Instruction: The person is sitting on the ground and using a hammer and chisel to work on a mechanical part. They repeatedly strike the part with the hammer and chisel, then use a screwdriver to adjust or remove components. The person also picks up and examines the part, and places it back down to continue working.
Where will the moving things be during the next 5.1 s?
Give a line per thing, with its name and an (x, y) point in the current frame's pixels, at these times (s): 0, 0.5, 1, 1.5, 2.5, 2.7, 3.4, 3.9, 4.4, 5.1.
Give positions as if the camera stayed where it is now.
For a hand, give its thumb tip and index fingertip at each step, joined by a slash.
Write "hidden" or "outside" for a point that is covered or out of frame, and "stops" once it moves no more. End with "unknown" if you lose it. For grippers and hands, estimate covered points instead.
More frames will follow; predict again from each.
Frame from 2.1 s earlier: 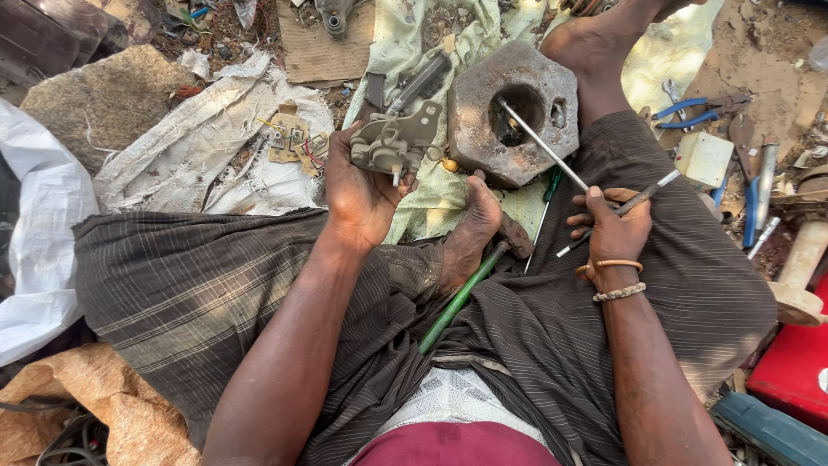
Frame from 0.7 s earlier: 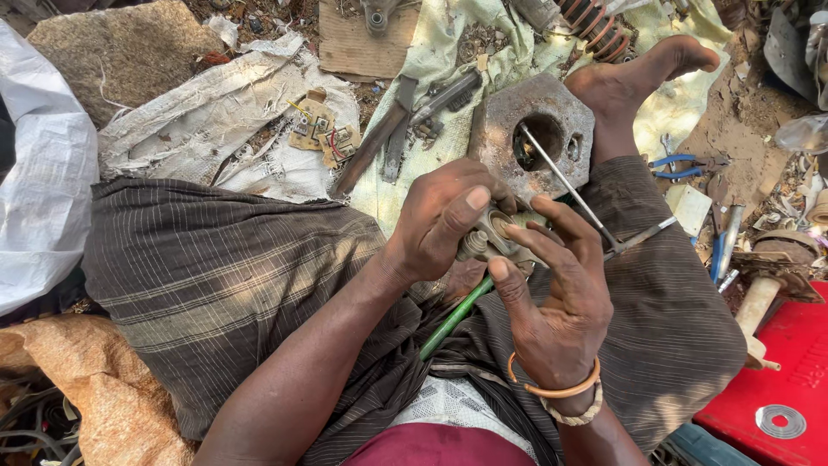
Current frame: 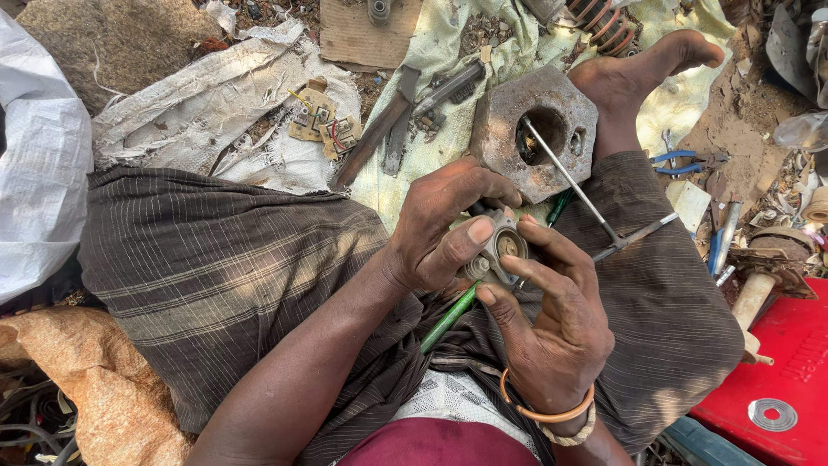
grey metal mechanical part with bracket: (501, 246) (501, 238) (477, 179) (470, 158) (461, 148) (461, 144) (473, 146) (479, 195) (472, 174) (474, 158)
T-handle socket wrench: (585, 198) (585, 198) (585, 198) (612, 205) (633, 219) (629, 216) (616, 226) (618, 217) (613, 149) (616, 144)
left hand: (484, 228)/(510, 197) (505, 187)/(514, 212) (465, 140)/(490, 160) (444, 133)/(481, 145) (456, 141)/(461, 125) (459, 142)/(466, 126) (471, 173)/(481, 123) (479, 153)/(472, 162) (452, 143)/(470, 147) (456, 127)/(466, 138)
right hand: (479, 292)/(506, 256) (516, 253)/(527, 224) (642, 240)/(681, 237) (624, 236)/(653, 234) (714, 260)/(695, 263) (713, 259)/(695, 260) (704, 266)/(679, 260) (692, 224)/(661, 228) (675, 127)/(658, 144) (653, 142)/(669, 174)

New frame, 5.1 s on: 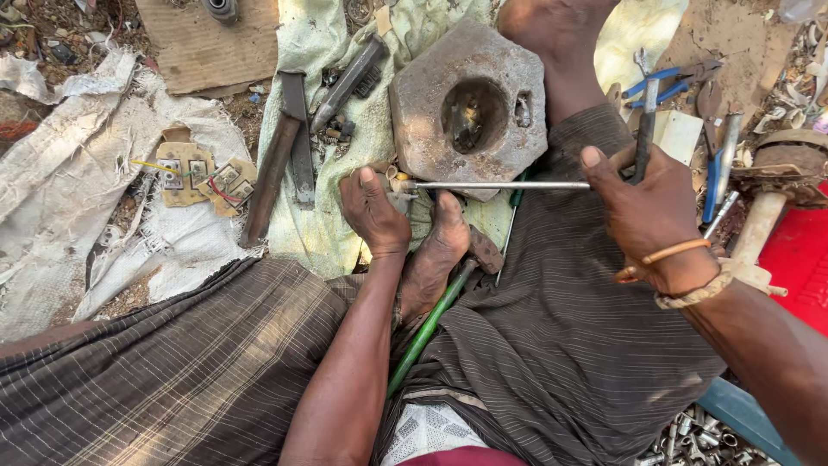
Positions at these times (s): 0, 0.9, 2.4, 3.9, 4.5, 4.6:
grey metal mechanical part with bracket: (395, 194) (394, 189) (396, 200) (423, 277) (404, 255) (393, 250)
T-handle socket wrench: (537, 185) (544, 180) (550, 215) (471, 357) stops
left hand: (362, 171)/(381, 168) (358, 164)/(384, 162) (361, 185)/(389, 179) (358, 241)/(400, 236) (387, 224)/(383, 218) (375, 214)/(373, 219)
right hand: (584, 151)/(608, 179) (612, 164)/(631, 173) (649, 186)/(640, 206) (446, 389)/(497, 335) (417, 327)/(433, 294) (472, 285)/(482, 260)

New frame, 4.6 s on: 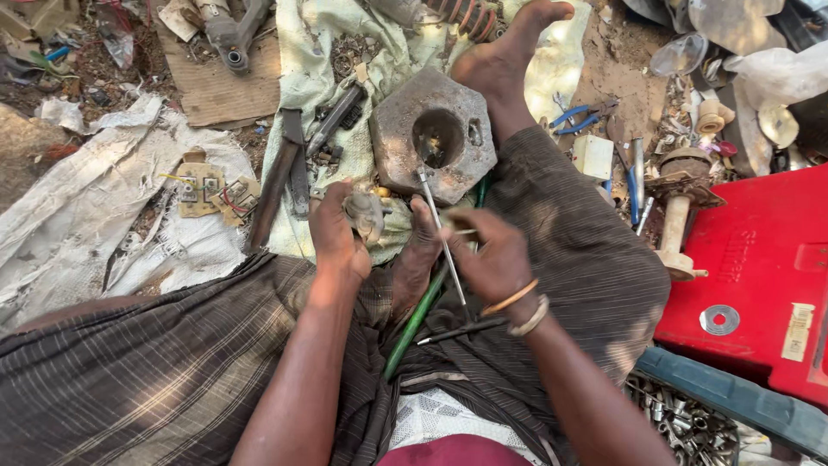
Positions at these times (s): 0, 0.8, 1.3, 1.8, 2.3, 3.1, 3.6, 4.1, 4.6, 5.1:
grey metal mechanical part with bracket: (366, 215) (269, 157) (335, 152) (387, 171) (455, 147) (456, 155) (468, 159) (464, 157) (455, 158) (456, 156)
T-handle socket wrench: (450, 263) (367, 185) (244, 148) stops
green-handled hammer: (420, 311) (420, 311) (420, 311) (480, 307) (509, 289) (557, 248) (559, 179) (539, 189) (495, 184) (498, 186)
left hand: (347, 179)/(346, 186) (281, 153)/(256, 138) (343, 167)/(320, 130) (391, 176)/(371, 151) (457, 178)/(451, 133) (458, 183)/(441, 136) (460, 182)/(447, 137) (465, 182)/(444, 137) (468, 178)/(449, 132) (464, 172)/(445, 128)
right hand: (441, 232)/(447, 212) (369, 203)/(370, 200) (453, 272)/(455, 270) (441, 275)/(442, 273) (445, 270)/(450, 267) (499, 251)/(505, 226) (504, 186)/(526, 161) (502, 183)/(518, 158) (478, 192)/(491, 163) (478, 190)/(495, 158)

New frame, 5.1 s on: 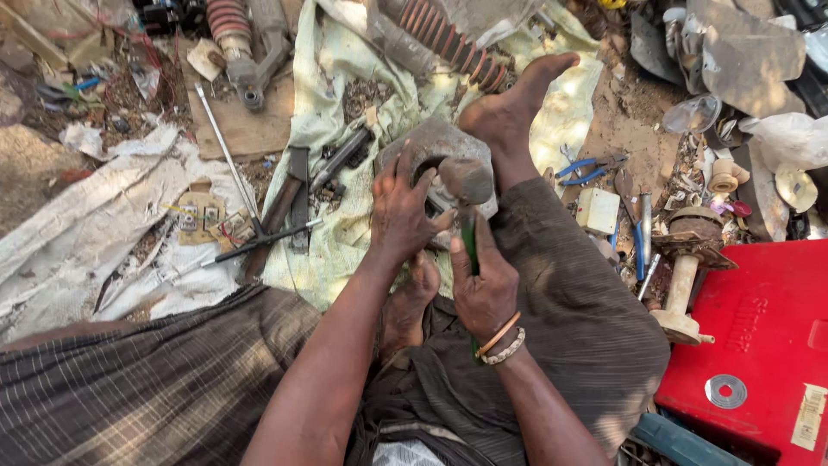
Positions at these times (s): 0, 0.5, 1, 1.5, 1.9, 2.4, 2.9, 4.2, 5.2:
grey metal mechanical part with bracket: (441, 197) (450, 188) (445, 182) (383, 189) (353, 240) (363, 244) (371, 252) stops
green-handled hammer: (468, 239) (506, 232) (509, 302) (446, 399) stops
green-handled screwdriver: (475, 250) (475, 250) (475, 250) (475, 250) (490, 244) (575, 282) (441, 314) (435, 296) (428, 297)
left hand: (449, 213)/(431, 168) (450, 212)/(425, 176) (441, 208)/(421, 169) (377, 211)/(367, 176) (328, 224)/(345, 207) (363, 228)/(349, 226) (387, 274)/(362, 225) (375, 256)/(362, 223) (379, 266)/(362, 224)
right hand: (454, 238)/(474, 206) (490, 234)/(517, 202) (499, 282)/(501, 265) (477, 290)/(477, 294) (477, 246)/(494, 234) (574, 317)/(599, 309) (455, 330)/(463, 309) (446, 311)/(444, 298) (443, 312)/(433, 280)

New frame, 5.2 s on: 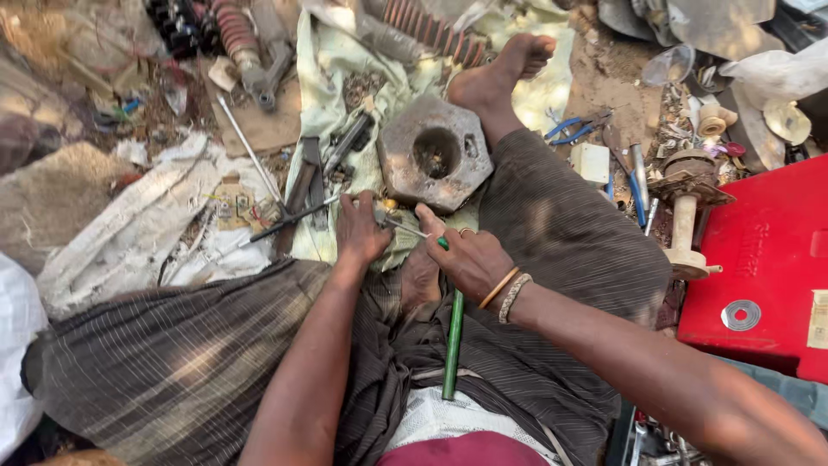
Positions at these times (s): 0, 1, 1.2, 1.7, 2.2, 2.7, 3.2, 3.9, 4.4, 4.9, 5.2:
grey metal mechanical part with bracket: (380, 214) (380, 207) (378, 201) (378, 211) (375, 208) (371, 199) (374, 201) hidden hidden hidden hidden
green-handled screwdriver: (433, 238) (418, 215) (418, 206) (422, 218) (414, 216) (417, 209) (486, 199) (481, 200) stops
left hand: (390, 230)/(371, 194) (386, 229)/(375, 190) (386, 224)/(375, 190) (382, 226)/(380, 207) (373, 217)/(374, 200) (372, 209)/(369, 194) (368, 200)/(366, 186) (365, 204)/(366, 187) (369, 207)/(366, 184) (368, 202)/(360, 192) (363, 208)/(358, 193)
right hand: (449, 252)/(437, 224) (429, 223)/(433, 206) (430, 223)/(441, 209) (420, 234)/(437, 209) (415, 229)/(426, 197) (433, 220)/(423, 208) (514, 207)/(514, 200) stops

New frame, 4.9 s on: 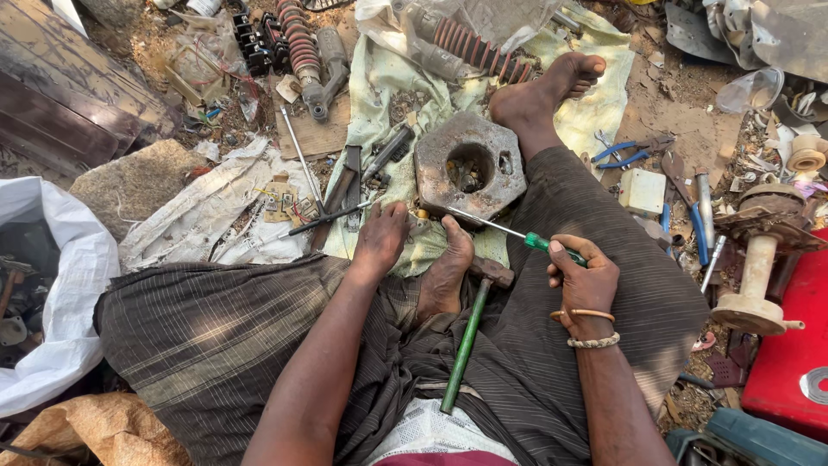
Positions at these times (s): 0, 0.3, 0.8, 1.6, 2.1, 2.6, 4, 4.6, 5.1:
grey metal mechanical part with bracket: hidden hidden hidden hidden hidden (338, 255) (416, 245) (393, 226) (394, 230)
green-handled screwdriver: (521, 236) (517, 236) (515, 238) (519, 229) (520, 241) (513, 236) (547, 227) (514, 238) (458, 258)
left hand: (409, 223)/(403, 213) (403, 228)/(401, 214) (399, 231)/(401, 212) (406, 220)/(405, 207) (403, 217)/(404, 203) (103, 204)/(48, 194) (411, 258)/(408, 218) (403, 236)/(372, 211) (412, 238)/(356, 206)
right hand: (552, 243)/(554, 239) (549, 242)/(551, 238) (547, 245)/(548, 240) (547, 241)/(549, 235) (553, 246)/(555, 242) (548, 238)/(551, 236) (552, 256)/(533, 245) (528, 261)/(524, 248) (464, 268)/(470, 255)

